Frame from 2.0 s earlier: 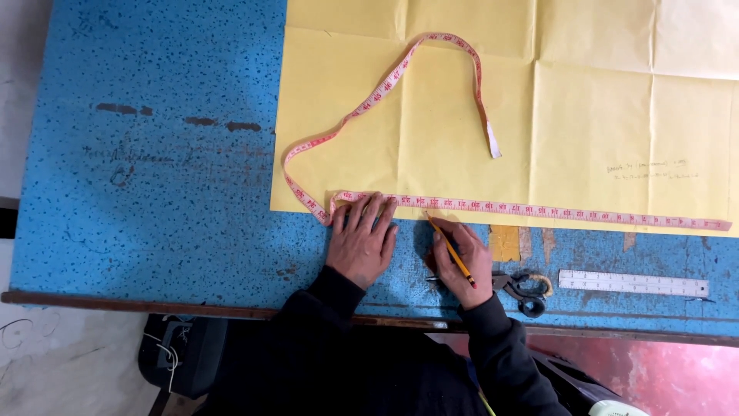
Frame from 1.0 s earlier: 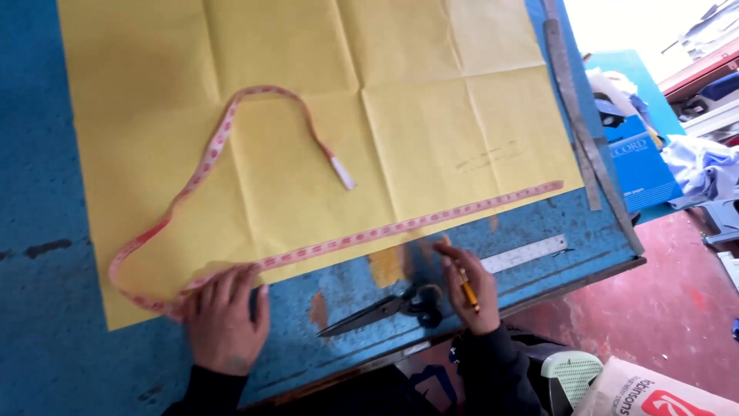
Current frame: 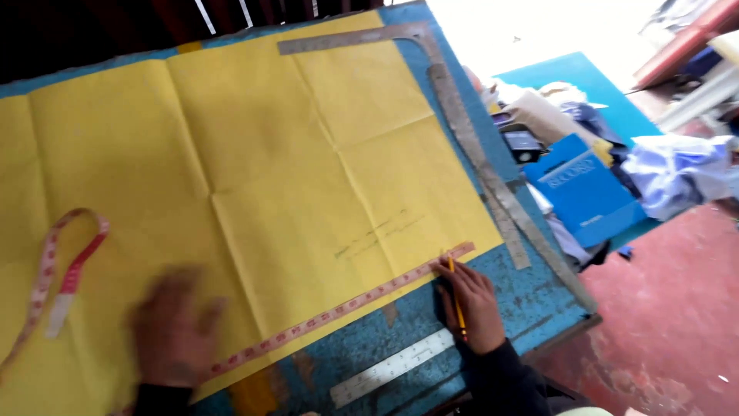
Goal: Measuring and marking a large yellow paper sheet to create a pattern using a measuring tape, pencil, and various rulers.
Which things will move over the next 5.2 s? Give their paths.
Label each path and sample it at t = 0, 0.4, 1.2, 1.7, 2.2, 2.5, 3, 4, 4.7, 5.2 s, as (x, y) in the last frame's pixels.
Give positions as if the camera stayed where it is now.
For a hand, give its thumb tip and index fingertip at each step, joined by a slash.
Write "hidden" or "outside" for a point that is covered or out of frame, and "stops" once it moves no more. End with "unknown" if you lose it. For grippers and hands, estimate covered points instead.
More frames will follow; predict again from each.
pink measuring tape: (237, 361) (189, 382) (249, 224) (253, 224) (252, 224) (250, 224) (250, 226) (244, 228) (252, 225) (251, 224)
yellow pencil: (457, 300) (442, 278) (417, 194) (418, 187) (417, 186) (417, 186) (417, 187) (367, 224) stops
left hand: (219, 302)/(195, 277) (283, 339)/(270, 326) (239, 232)/(235, 229) (243, 228)/(240, 227) (243, 228)/(239, 227) (243, 229)/(240, 228) (244, 231)/(238, 226) (237, 232)/(233, 227) (242, 228)/(240, 224) (240, 228)/(239, 225)
right hand: (441, 287)/(434, 266) (428, 269)/(421, 247) (404, 192)/(399, 174) (406, 183)/(404, 167) (406, 184)/(403, 168) (406, 184)/(403, 169) (406, 183)/(403, 168) (355, 211)/(351, 194) (353, 215)/(346, 206) (349, 209)/(345, 203)

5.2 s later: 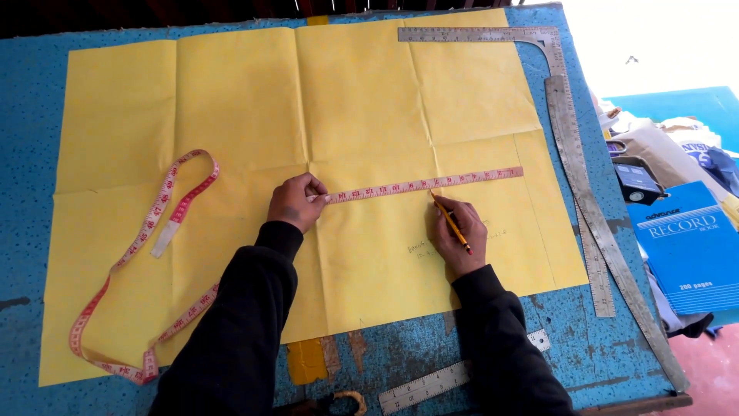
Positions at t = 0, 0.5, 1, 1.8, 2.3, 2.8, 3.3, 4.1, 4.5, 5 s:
pink measuring tape: (335, 198) (335, 198) (335, 198) (335, 198) (336, 197) (336, 198) (335, 198) (334, 197) (318, 204) (200, 222)
yellow pencil: (451, 223) (451, 222) (454, 217) (455, 216) (421, 229) (371, 232) (364, 233) (373, 225) (370, 219) (366, 221)
left hand: (325, 199)/(325, 195) (325, 199)/(326, 195) (325, 199)/(326, 196) (326, 199)/(326, 196) (327, 198)/(328, 195) (328, 197)/(328, 195) (326, 197)/(327, 195) (325, 196)/(326, 196) (314, 202)/(307, 193) (189, 224)/(180, 216)
right hand: (439, 207)/(436, 200) (438, 208)/(435, 199) (443, 207)/(435, 199) (441, 207)/(435, 200) (408, 219)/(401, 209) (360, 224)/(353, 213) (352, 225)/(344, 215) (354, 217)/(346, 212) (354, 210)/(348, 204) (351, 211)/(344, 204)

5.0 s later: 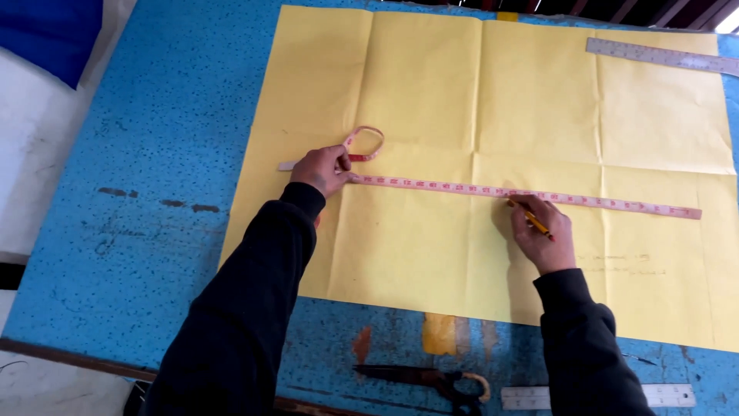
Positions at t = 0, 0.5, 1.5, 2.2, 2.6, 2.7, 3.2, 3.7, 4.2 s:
pink measuring tape: (369, 180) (359, 179) (352, 176) (350, 177) (350, 177) (349, 176) (348, 178) (349, 177) (393, 225)
yellow pencil: (532, 220) (513, 213) (407, 216) (388, 214) (391, 212) (393, 211) (382, 215) (388, 223) (415, 271)
left hand: (356, 179)/(350, 170) (348, 173)/(345, 169) (346, 173)/(344, 172) (344, 172)/(343, 173) (345, 173)/(343, 173) (344, 173)/(342, 173) (342, 170)/(341, 172) (342, 172)/(340, 172) (380, 225)/(378, 215)
right hand: (517, 206)/(511, 197) (497, 199)/(488, 190) (397, 206)/(392, 199) (379, 203)/(376, 193) (381, 201)/(378, 194) (382, 204)/(376, 199) (373, 202)/(369, 192) (373, 216)/(368, 214) (404, 255)/(407, 222)

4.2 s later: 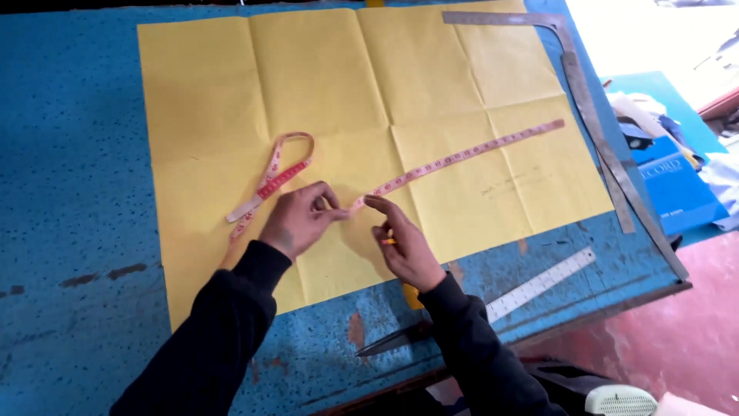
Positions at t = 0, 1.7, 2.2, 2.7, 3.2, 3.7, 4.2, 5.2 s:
pink measuring tape: (358, 205) hidden (543, 366) outside stops
yellow pencil: (389, 240) hidden hidden (576, 251) (646, 259) (640, 207) (643, 200) (649, 186)
short straight steel ruler: (537, 285) (537, 285) (537, 285) (537, 285) (537, 285) (538, 276) (622, 224) (621, 235)
long curved metal ruler: (618, 173) (618, 173) (618, 173) (618, 173) (618, 173) (615, 153) (637, 153) (637, 143)

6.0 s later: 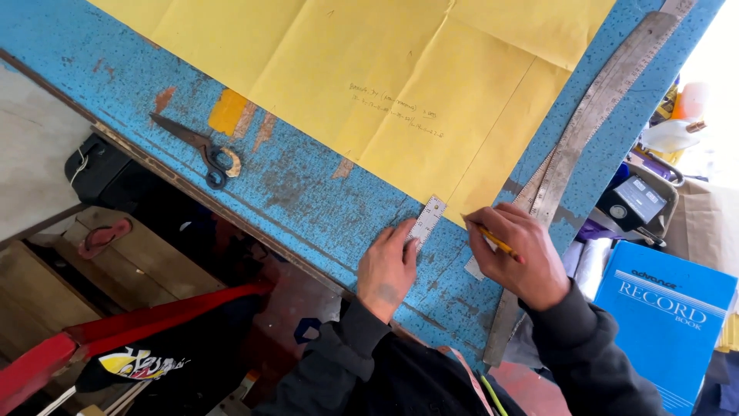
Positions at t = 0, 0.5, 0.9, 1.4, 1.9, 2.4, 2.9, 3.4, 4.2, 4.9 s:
yellow pencil: (492, 238) (442, 211) (379, 158) (379, 158) (375, 159) (366, 167) (205, 145) (269, 189) (273, 93) (272, 95)
short straight steel ruler: (417, 235) (314, 182) (311, 182) (314, 179) (315, 178) (305, 179) (156, 121) (211, 112) stops
black tailor's scissors: (204, 146) (204, 146) (204, 146) (204, 146) (204, 146) (204, 146) (210, 154) (280, 193) stops
left hand: (415, 244)/(415, 224) (313, 182)/(313, 165) (315, 186)/(317, 170) (314, 183)/(314, 167) (313, 184)/(314, 167) (304, 185)/(306, 166) (154, 127)/(155, 109) (211, 117)/(219, 103) (216, 119)/(221, 105) (217, 119)/(222, 105)
right hand: (471, 227)/(465, 230) (418, 207)/(412, 195) (362, 158)/(351, 150) (361, 153)/(350, 147) (359, 156)/(349, 150) (343, 159)/(335, 155) (196, 168)/(191, 133) (254, 195)/(256, 172) (255, 88)/(250, 82) (254, 89)/(250, 84)

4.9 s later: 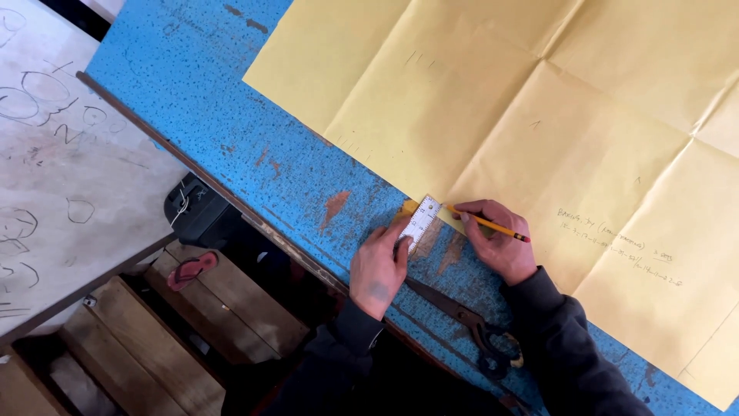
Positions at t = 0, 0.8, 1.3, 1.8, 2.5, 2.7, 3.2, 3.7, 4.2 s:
yellow pencil: (487, 224) (467, 221) (378, 157) (379, 153) (380, 152) (378, 156) (737, 350) outside outside
short straight steel ruler: (412, 231) (335, 180) (311, 170) (312, 167) (313, 167) (313, 168) (350, 212) (392, 247) (435, 267)
left hand: (412, 240)/(412, 221) (337, 196)/(339, 176) (318, 178)/(318, 162) (319, 176)/(319, 160) (322, 177)/(323, 160) (321, 176)/(322, 158) (341, 214)/(352, 197) (378, 234)/(386, 209) (573, 342)/(596, 313)
right hand: (463, 214)/(456, 206) (443, 214)/(436, 211) (358, 151)/(353, 141) (361, 147)/(352, 139) (359, 147)/(352, 140) (357, 150)/(352, 145) (721, 309)/(732, 296) outside outside

